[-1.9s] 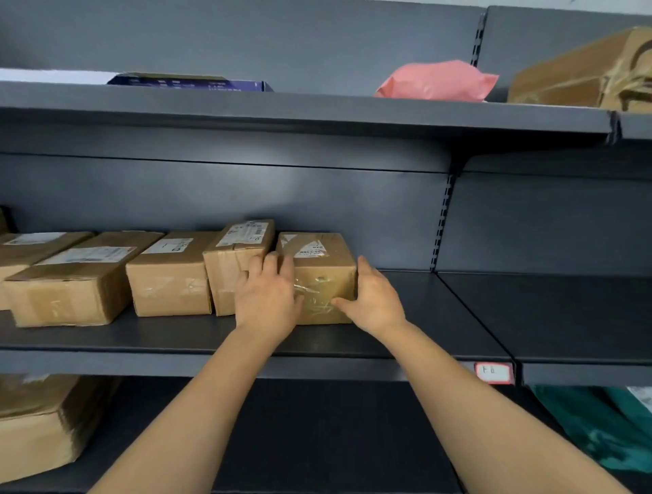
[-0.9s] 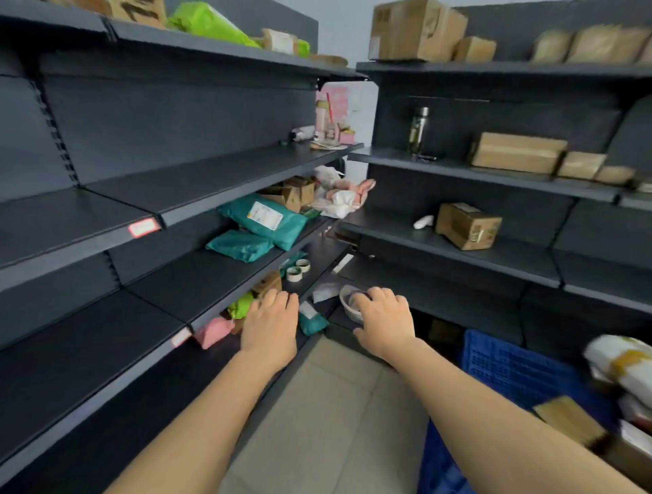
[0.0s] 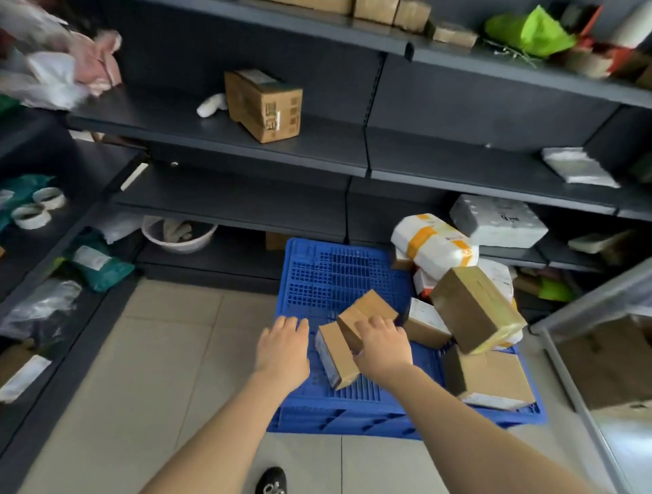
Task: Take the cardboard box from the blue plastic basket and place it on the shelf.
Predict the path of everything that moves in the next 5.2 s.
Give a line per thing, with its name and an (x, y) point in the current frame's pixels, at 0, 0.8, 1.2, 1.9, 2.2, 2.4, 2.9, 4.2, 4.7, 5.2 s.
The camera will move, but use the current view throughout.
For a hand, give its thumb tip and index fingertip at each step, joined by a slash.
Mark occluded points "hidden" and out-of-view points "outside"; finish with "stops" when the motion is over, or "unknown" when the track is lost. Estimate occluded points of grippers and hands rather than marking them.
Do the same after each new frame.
small flat cardboard box marked 1-7: (335, 355) (320, 356) (320, 355) (342, 379) (340, 381) (344, 382) (310, 379) hidden hidden hidden
small cardboard box marked 1-7 with red-edged sticker: (427, 323) (428, 313) (429, 324) (396, 350) (385, 356) (388, 360) (363, 349) hidden hidden hidden
left hand: (307, 351)/(304, 310) (361, 352)/(320, 326) (348, 358)/(319, 328) (355, 378)/(325, 364) (350, 373)/(342, 367) (349, 376)/(343, 365) (322, 386)/(306, 368) unknown
right hand: (355, 351)/(358, 324) (407, 333)/(402, 305) (407, 336)/(402, 299) (385, 356)/(399, 338) (380, 363)/(381, 340) (379, 366)/(401, 350) (370, 363)/(370, 340) unknown

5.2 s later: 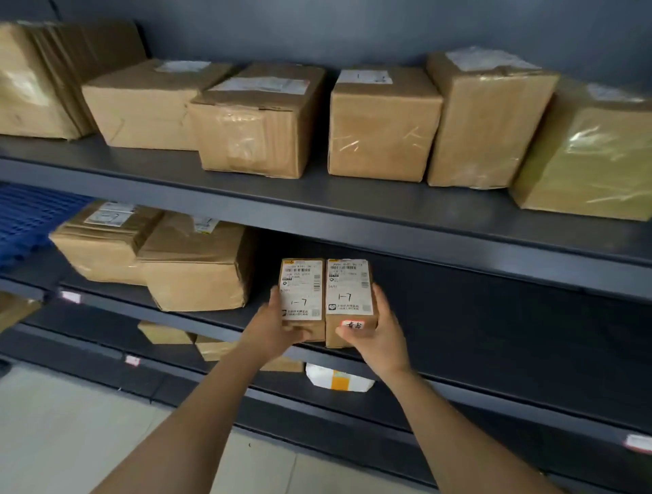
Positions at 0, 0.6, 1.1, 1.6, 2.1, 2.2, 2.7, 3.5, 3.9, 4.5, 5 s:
small flat cardboard box marked 1-7: (303, 297) (297, 279) stops
small cardboard box marked 1-7 with red-edged sticker: (349, 298) (337, 282) stops
left hand: (309, 334)/(279, 284) (284, 300)/(285, 269) (294, 338)/(309, 293) outside unknown
right hand: (337, 329)/(368, 283) (343, 299)/(347, 265) (373, 366)/(392, 317) outside unknown

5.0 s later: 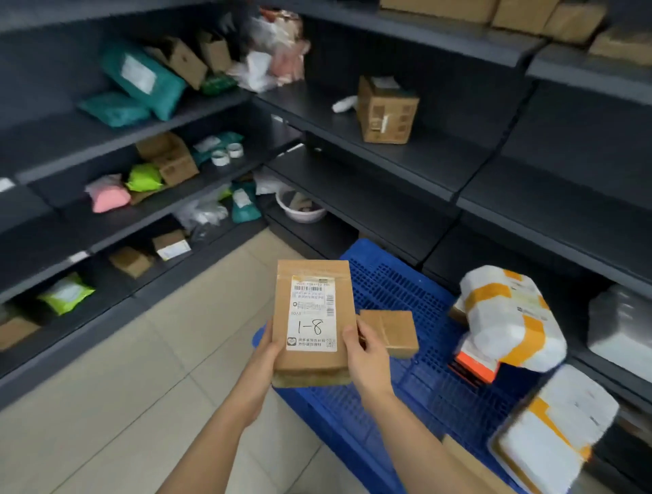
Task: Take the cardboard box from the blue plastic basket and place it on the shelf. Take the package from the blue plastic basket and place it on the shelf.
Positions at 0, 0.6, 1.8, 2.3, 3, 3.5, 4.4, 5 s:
taped cardboard box marked 1-8: (314, 322) (63, 319) outside outside outside outside stops
left hand: (296, 329)/(294, 307) (19, 351)/(19, 325) outside outside outside outside (84, 275)/(106, 240) (354, 328)/(376, 293)
right hand: (346, 324)/(339, 313) (95, 305)/(83, 299) outside outside outside outside (152, 297)/(171, 272) (419, 383)/(448, 357)

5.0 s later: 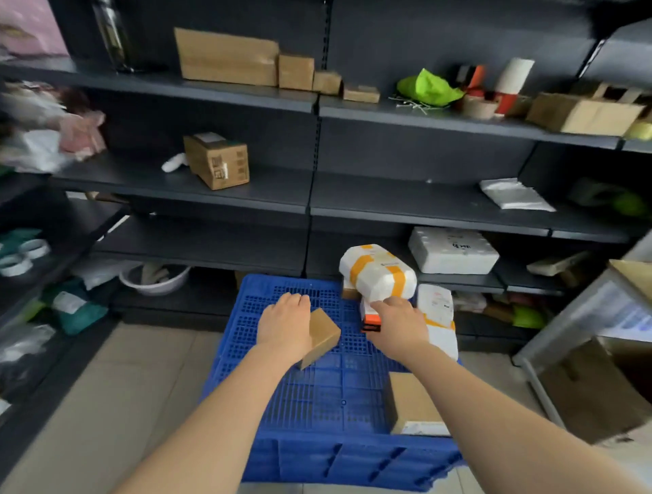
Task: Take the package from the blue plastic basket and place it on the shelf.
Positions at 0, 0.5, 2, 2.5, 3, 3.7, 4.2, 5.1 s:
white foam package with crossed orange tape: (377, 273) (379, 270) (274, 279) (58, 373) outside outside outside outside
left hand: (306, 325)/(306, 291) (375, 281)/(366, 266) (287, 289)/(264, 281) (36, 407)/outside outside outside outside outside
right hand: (367, 330)/(372, 305) (405, 287)/(410, 277) (308, 277)/(309, 261) (96, 360)/(109, 324) outside outside outside outside

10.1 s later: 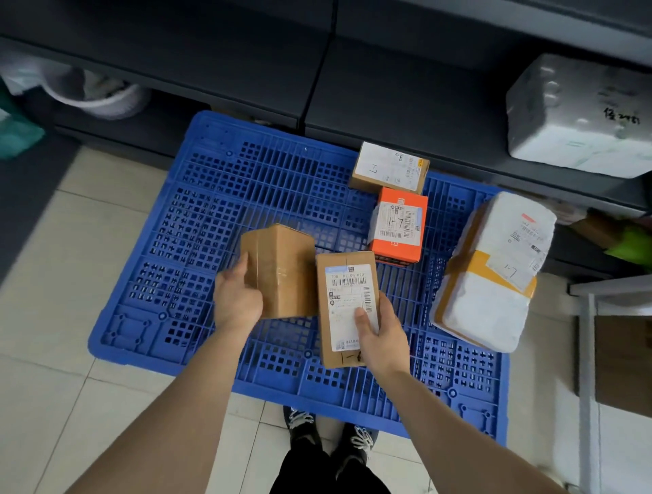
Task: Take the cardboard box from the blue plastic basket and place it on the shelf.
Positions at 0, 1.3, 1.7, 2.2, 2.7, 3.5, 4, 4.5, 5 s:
long cardboard box marked 1-6 below its label: (348, 309) (302, 298) (287, 306) outside hidden hidden hidden hidden hidden
short cardboard box marked 1-6 on its label: (278, 272) (245, 307) (224, 332) outside hidden hidden hidden hidden hidden
left hand: (245, 285)/(240, 252) (234, 329)/(233, 299) (215, 349)/(205, 326) outside unknown
right hand: (356, 307)/(373, 289) (325, 291)/(323, 283) (313, 313)/(312, 302) (70, 465)/(66, 393) unknown

